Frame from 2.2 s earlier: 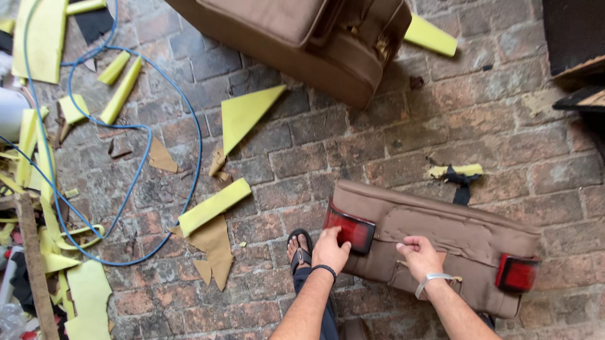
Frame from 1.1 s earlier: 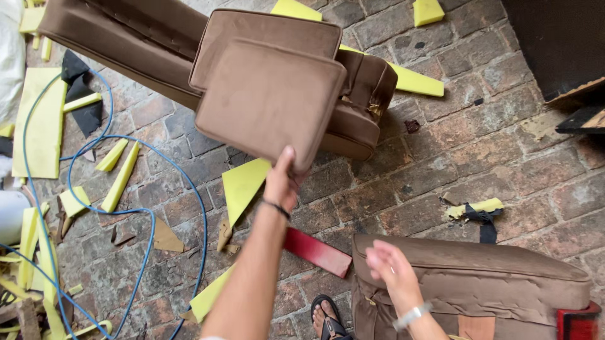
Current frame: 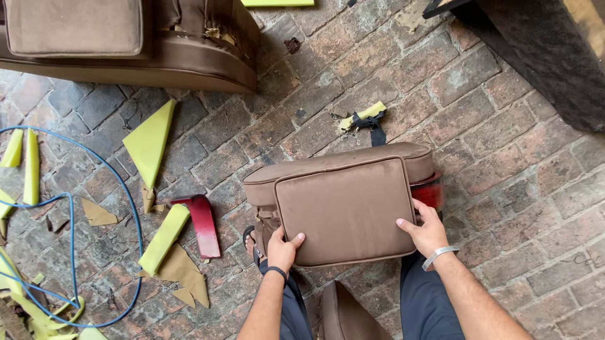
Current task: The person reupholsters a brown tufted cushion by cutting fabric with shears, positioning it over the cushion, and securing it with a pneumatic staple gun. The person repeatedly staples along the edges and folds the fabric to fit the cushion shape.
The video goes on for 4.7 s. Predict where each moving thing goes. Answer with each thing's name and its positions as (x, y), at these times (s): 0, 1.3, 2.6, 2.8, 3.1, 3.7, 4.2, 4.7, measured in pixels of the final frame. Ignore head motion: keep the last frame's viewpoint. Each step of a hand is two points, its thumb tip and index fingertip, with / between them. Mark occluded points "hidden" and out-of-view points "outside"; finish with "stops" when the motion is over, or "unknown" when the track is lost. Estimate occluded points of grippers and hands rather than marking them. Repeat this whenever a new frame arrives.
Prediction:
curved glossy red wooden trim: (201, 222) (201, 222) (250, 187) (231, 178) (274, 178) (316, 172) (317, 174) (318, 177)
curved glossy red wooden trim: (428, 192) (446, 147) hidden hidden hidden (468, 148) stops
flat brown rectangular pad: (346, 212) (370, 178) (413, 149) (413, 149) (413, 149) (413, 149) (405, 158) (405, 160)
left hand: (301, 236)/(295, 225) (310, 195)/(298, 190) (247, 181)/(248, 184) (246, 201)/(246, 199) (305, 200)/(303, 198) (322, 183)/(292, 163) (318, 181)/(291, 161) (317, 181)/(289, 165)
right hand: (399, 223)/(408, 200) (434, 152)/(450, 148) (289, 195)/(289, 188) (275, 198)/(276, 192) (302, 184)/(297, 180) (334, 173)/(331, 164) (380, 173)/(379, 155) (378, 173)/(377, 157)

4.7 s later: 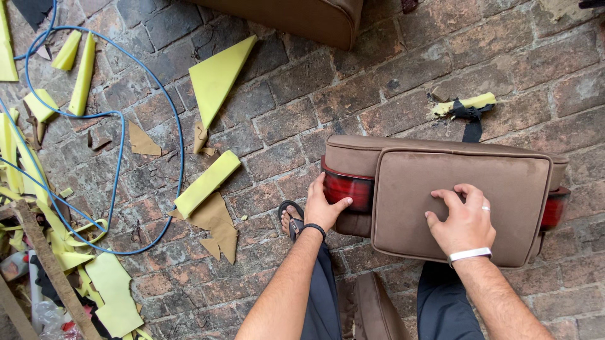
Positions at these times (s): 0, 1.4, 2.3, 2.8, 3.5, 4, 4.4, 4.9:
curved glossy red wooden trim: (347, 189) (312, 202) stops
flat brown rectangular pad: (460, 205) (395, 213) stops
left hand: (349, 201)/(320, 172) (334, 275)/(315, 257) (236, 313)/(229, 296) outside/(193, 339) outside outside/(141, 334) outside outside
right hand: (429, 218)/(435, 198) (478, 304)/(480, 288) outside outside outside outside outside outside

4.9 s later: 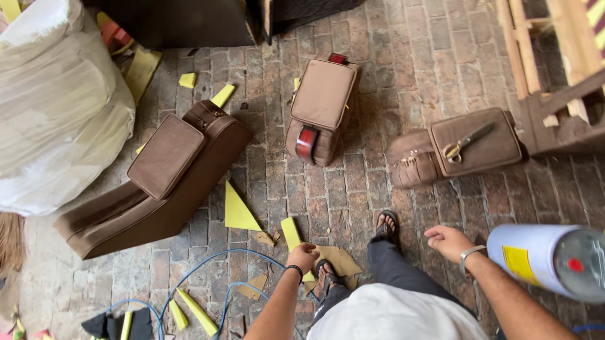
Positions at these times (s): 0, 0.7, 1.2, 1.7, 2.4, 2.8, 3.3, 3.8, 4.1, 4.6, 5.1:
curved glossy red wooden trim: (305, 143) (305, 143) (305, 143) (305, 143) (305, 143) (304, 152) (302, 163) (356, 142) (401, 125) (377, 87) (350, 8)
flat brown rectangular pad: (475, 142) (475, 142) (475, 142) (473, 181) (371, 94) (355, 88) (376, 101) stops
large brass-handled shears: (465, 144) (465, 144) (465, 144) (451, 185) (340, 138) (339, 123) (294, 120) (294, 120) (352, 130) (352, 135) (313, 36)
left hand: (319, 255)/(313, 248) (378, 274)/(374, 267) (439, 232)/(428, 204) (445, 201)/(429, 194) (344, 150)/(335, 150) (342, 133)/(331, 127) (313, 163)/(290, 170) (368, 159)/(335, 158) (385, 119)/(360, 117) (362, 140)/(349, 134) (307, 119)/(301, 117)
right hand: (429, 243)/(425, 235) (462, 269)/(463, 263) (453, 259)/(461, 266) (460, 221)/(457, 224) (385, 125)/(389, 129) (390, 124)/(392, 130) (443, 165)/(439, 166) (395, 193)/(386, 171) (404, 166)/(409, 160) (380, 122)/(391, 109) (395, 96)/(403, 96)

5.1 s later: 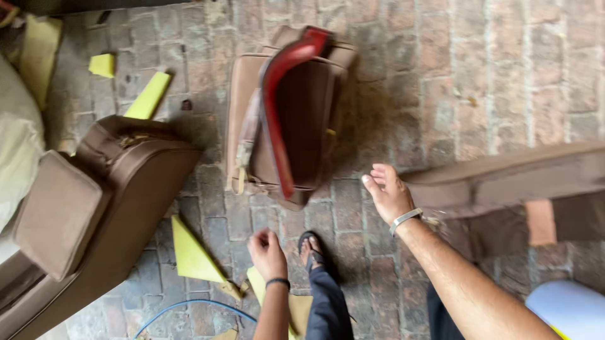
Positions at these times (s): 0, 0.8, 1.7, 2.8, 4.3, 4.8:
brown tufted armrest cushion: (515, 203) (514, 40) (493, 136) (185, 240) outside outside
blue pneumatic staple gun: hidden hidden hidden (156, 316) (164, 301) outside
left hand: (277, 235)/(270, 232) outside (423, 213)/(408, 219) outside/(300, 331) outside outside
right hand: (367, 181)/(379, 170) (461, 116)/(468, 152) (554, 22)/(551, 34) (179, 103)/(183, 109) (184, 291)/(179, 296) outside

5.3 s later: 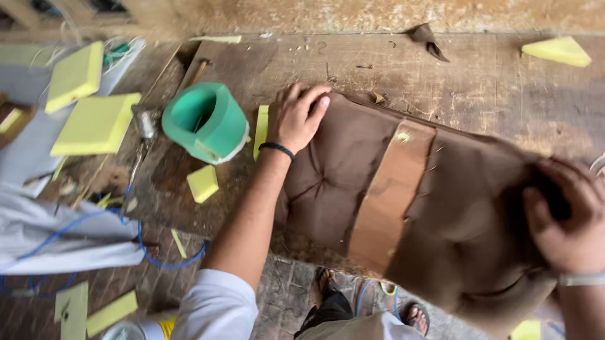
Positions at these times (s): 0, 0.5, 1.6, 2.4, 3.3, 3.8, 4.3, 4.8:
brown tufted armrest cushion: (411, 203) (406, 164) (420, 180) (375, 161) (385, 57) (380, 61) (323, 67) (323, 67)
green foam-rimmed container: (205, 123) (205, 123) (205, 123) (205, 123) (205, 123) (209, 123) (210, 114) (214, 104)
left hand: (333, 93)/(329, 85) (338, 90)/(330, 91) (352, 183)/(338, 158) (333, 172)/(323, 146) (349, 72)/(345, 55) (217, 123)/(206, 116) (224, 130)/(218, 106) (167, 152)/(151, 148)
right hand: (530, 189)/(542, 165) (460, 166)/(495, 137) (464, 174)/(488, 139) (407, 204)/(420, 192) (418, 95)/(433, 84) (424, 85)/(438, 73) (381, 120)/(401, 123) (400, 97)/(405, 102)

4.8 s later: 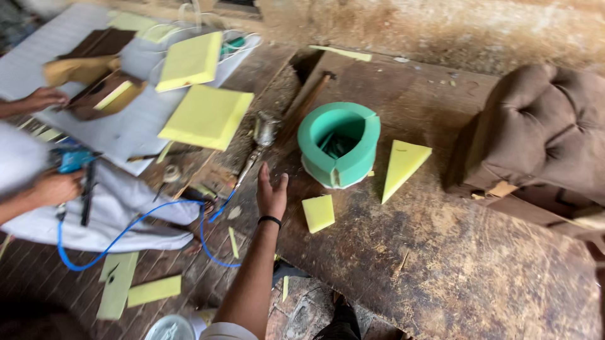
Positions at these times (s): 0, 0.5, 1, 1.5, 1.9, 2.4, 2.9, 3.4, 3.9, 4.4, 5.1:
printed board panel edged with brown fabric: (106, 94) (106, 94) (106, 94) (106, 94) (167, 149) (343, 216) outside outside outside outside outside
left hand: (288, 176)/(269, 163) (236, 206)/(231, 196) (221, 197)/(229, 190) (225, 170)/(230, 169) (206, 166)/(218, 160) (344, 271)/(340, 246) outside outside/(576, 305) (553, 322)/(510, 288) (538, 301)/(550, 281) outside
right hand: (604, 218)/(597, 219) (570, 229)/(565, 226) (567, 274)/(563, 266) (437, 269)/(433, 265) (426, 281)/(422, 279) (418, 284)/(414, 258) outside outside outside outside outside

